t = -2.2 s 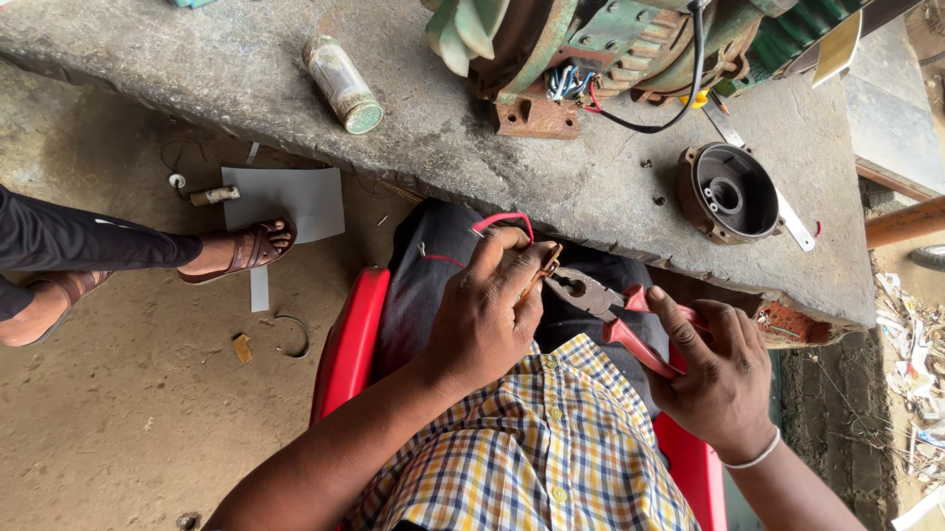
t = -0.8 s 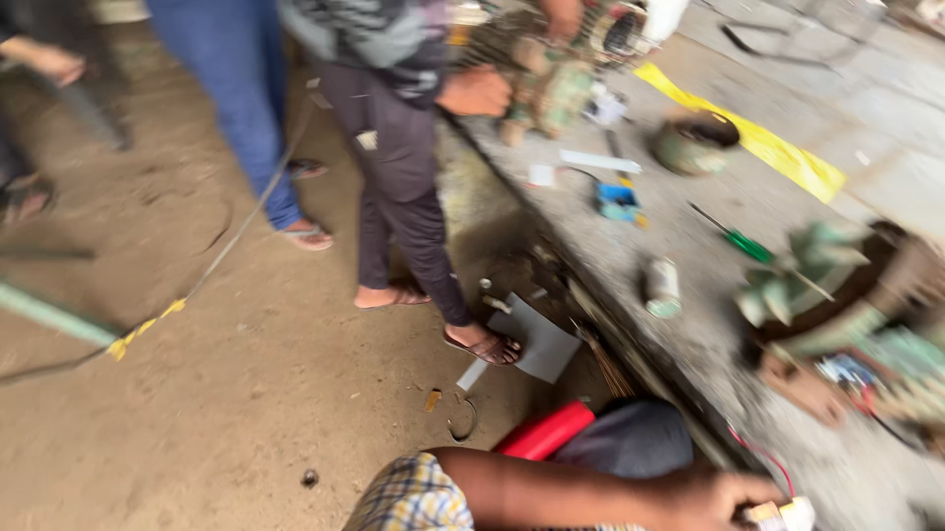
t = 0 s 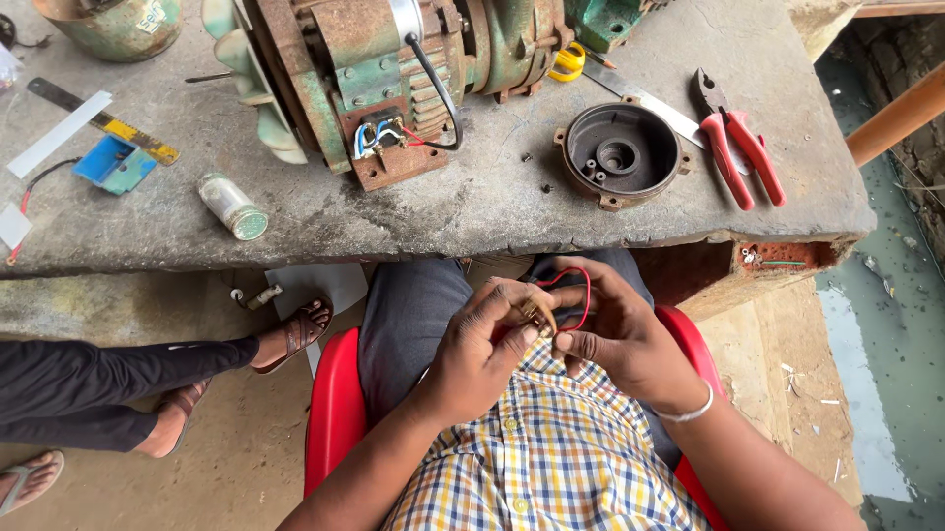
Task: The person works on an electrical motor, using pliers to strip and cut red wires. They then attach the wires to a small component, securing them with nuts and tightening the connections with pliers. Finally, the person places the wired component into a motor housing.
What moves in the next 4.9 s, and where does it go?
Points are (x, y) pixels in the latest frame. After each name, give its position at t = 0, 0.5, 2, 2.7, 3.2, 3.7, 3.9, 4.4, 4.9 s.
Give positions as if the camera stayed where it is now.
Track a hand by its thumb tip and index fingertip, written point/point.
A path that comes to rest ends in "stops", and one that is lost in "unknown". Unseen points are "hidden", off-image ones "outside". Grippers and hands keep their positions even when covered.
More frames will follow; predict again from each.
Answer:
brown switch plate with red wires: (537, 316) (524, 282) (441, 236) (444, 213) (508, 188) (578, 181) (582, 184) (582, 196) (593, 198)
small dark screw: (526, 156) (526, 156) hidden hidden hidden hidden hidden (681, 231) (646, 217)
left hand: (535, 328)/(544, 297) (510, 287)/(513, 261) (440, 260)/(431, 212) (435, 242)/(433, 218) (482, 223)/(499, 195) (567, 219)/(574, 195) (571, 218)/(578, 191) (574, 228)/(583, 205) (581, 192)/(593, 178)
right hand: (564, 341)/(562, 265) (527, 376)/(548, 345) (555, 206)/(545, 194) (566, 211)/(544, 197) (629, 196)/(622, 192) (713, 263)/(700, 252) (723, 249)/(703, 251) (700, 242)/(686, 233) (653, 238)/(652, 225)

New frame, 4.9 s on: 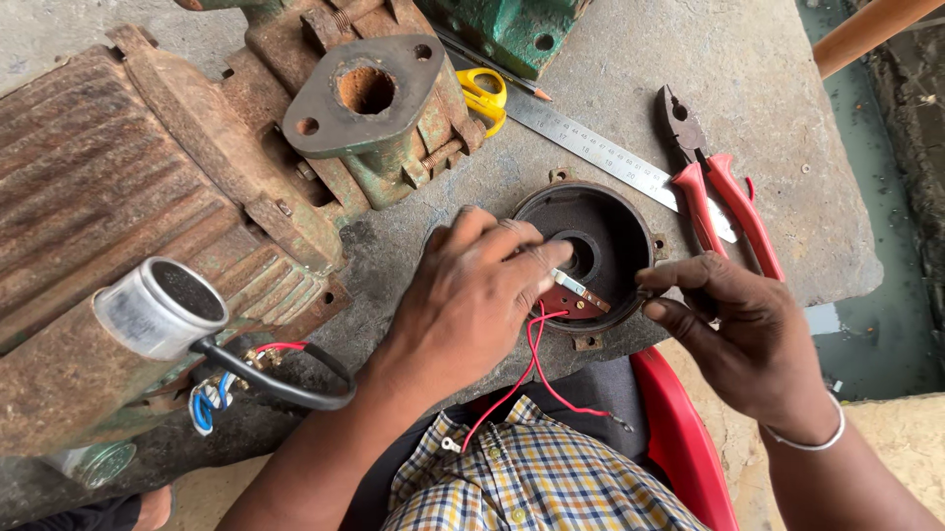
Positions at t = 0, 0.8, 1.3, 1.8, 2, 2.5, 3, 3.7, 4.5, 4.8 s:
brown switch plate with red wires: (569, 295) (558, 306) (554, 310) (552, 305) (551, 304) (552, 299) (557, 300) (572, 296) (581, 299) (569, 296)
left hand: (548, 288)/(563, 256) (544, 298)/(565, 285) (541, 295)/(561, 285) (536, 289)/(551, 273) (537, 292)/(553, 276) (529, 292)/(555, 274) (533, 288)/(557, 275) (540, 285)/(565, 279) (556, 284)/(571, 279) (554, 285)/(578, 276)
right hand: (655, 313)/(652, 292) (584, 318)/(573, 305) (575, 319)/(567, 309) (573, 318)/(571, 304) (574, 321)/(571, 300) (580, 335)/(560, 301) (583, 335)/(575, 308) (609, 333)/(608, 308) (611, 323)/(603, 300) (605, 347)/(593, 314)

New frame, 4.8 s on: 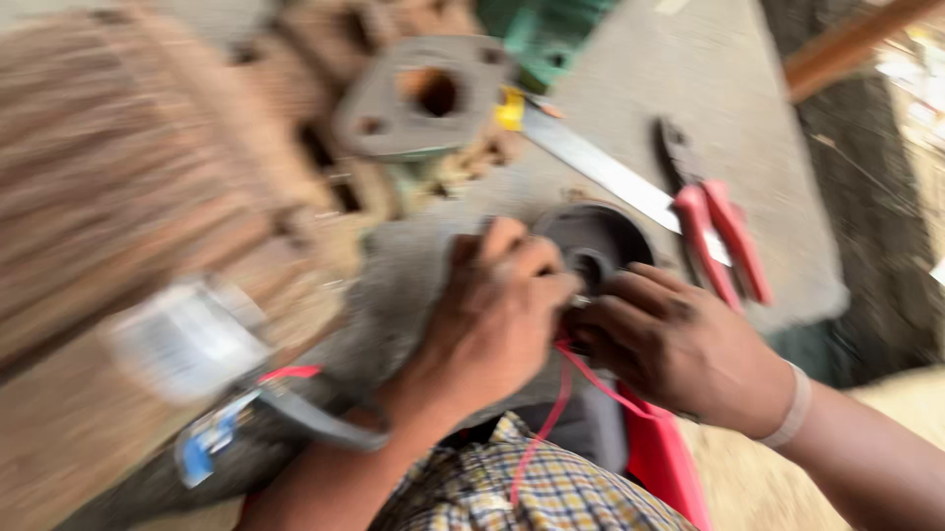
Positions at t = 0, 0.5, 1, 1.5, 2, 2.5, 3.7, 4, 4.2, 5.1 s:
brown switch plate with red wires: (570, 313) (625, 286) (591, 299) (567, 299) (563, 299) (577, 308) (555, 298) (556, 299) (557, 298) (562, 285)
left hand: (560, 302)/(582, 293) (616, 267)/(618, 268) (571, 287)/(582, 287) (549, 299)/(569, 281) (549, 290)/(585, 237) (561, 292)/(558, 263) (547, 277)/(537, 263) (549, 275)/(535, 266) (547, 274)/(537, 265) (550, 273)/(546, 250)
right hand: (599, 361)/(591, 330) (581, 284)/(588, 259) (594, 315)/(618, 309) (588, 336)/(577, 307) (573, 334)/(592, 319) (655, 290)/(645, 275) (571, 327)/(560, 293) (569, 331)/(557, 307) (564, 332)/(562, 308) (564, 323)/(565, 302)

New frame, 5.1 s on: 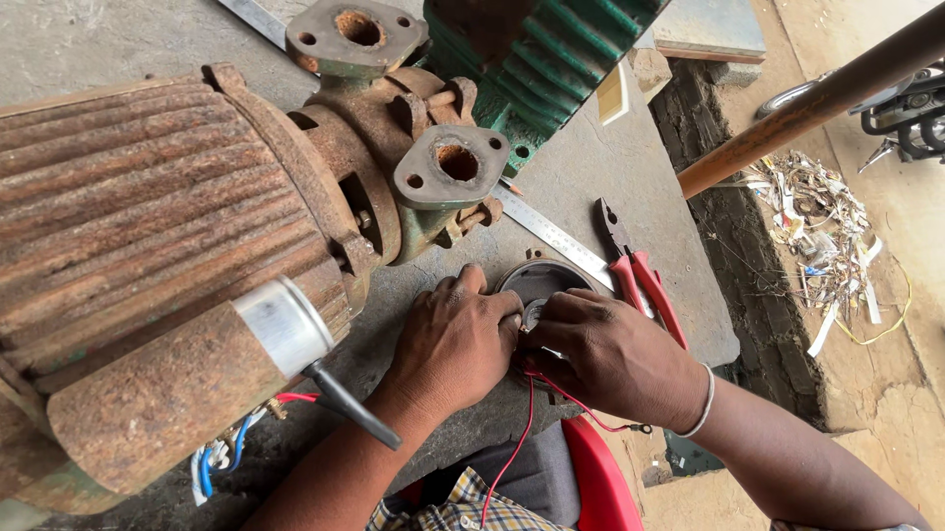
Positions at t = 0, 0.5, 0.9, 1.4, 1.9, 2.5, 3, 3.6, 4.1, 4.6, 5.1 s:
brown switch plate with red wires: (526, 336) (526, 337) (525, 344) (524, 341) (526, 345) (526, 346) (532, 345) (531, 342) (553, 332) (590, 385) (590, 385)
left hand: (514, 326)/(509, 307) (514, 323)/(508, 304) (516, 315)/(511, 302) (518, 311)/(512, 296) (525, 314)/(518, 296) (523, 314)/(514, 295) (525, 312)/(516, 294) (524, 311)/(516, 294) (514, 288)/(519, 265) outside outside
right hand: (529, 371)/(529, 351) (522, 365)/(526, 346) (536, 369)/(528, 350) (544, 364)/(527, 343) (536, 356)/(536, 336) (539, 359)/(530, 339) (542, 362)/(537, 339) (542, 360)/(531, 341) (564, 326)/(547, 309) (528, 435)/(526, 413) (452, 500)/(450, 488)

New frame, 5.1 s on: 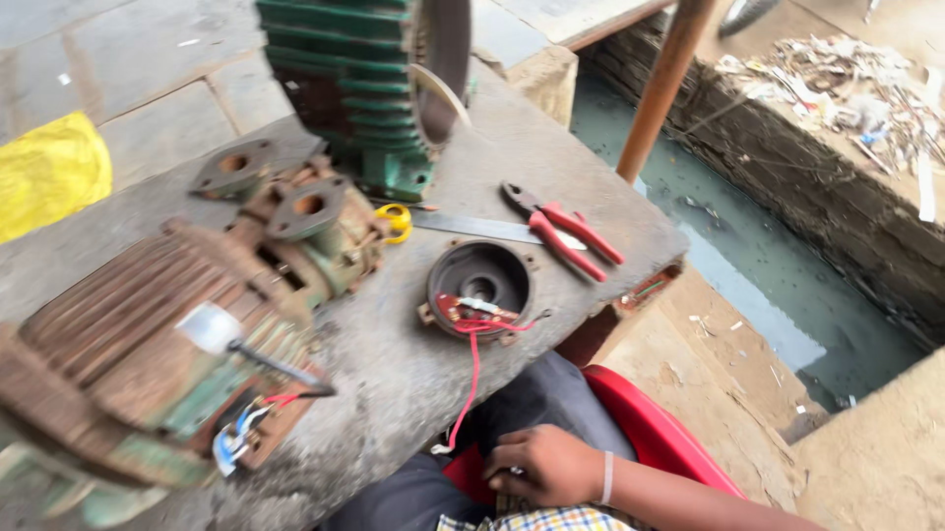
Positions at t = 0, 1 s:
left hand: (111, 409)/(101, 396) (436, 292)/(435, 278)
right hand: (497, 486)/(494, 478) (475, 498)/(471, 478)

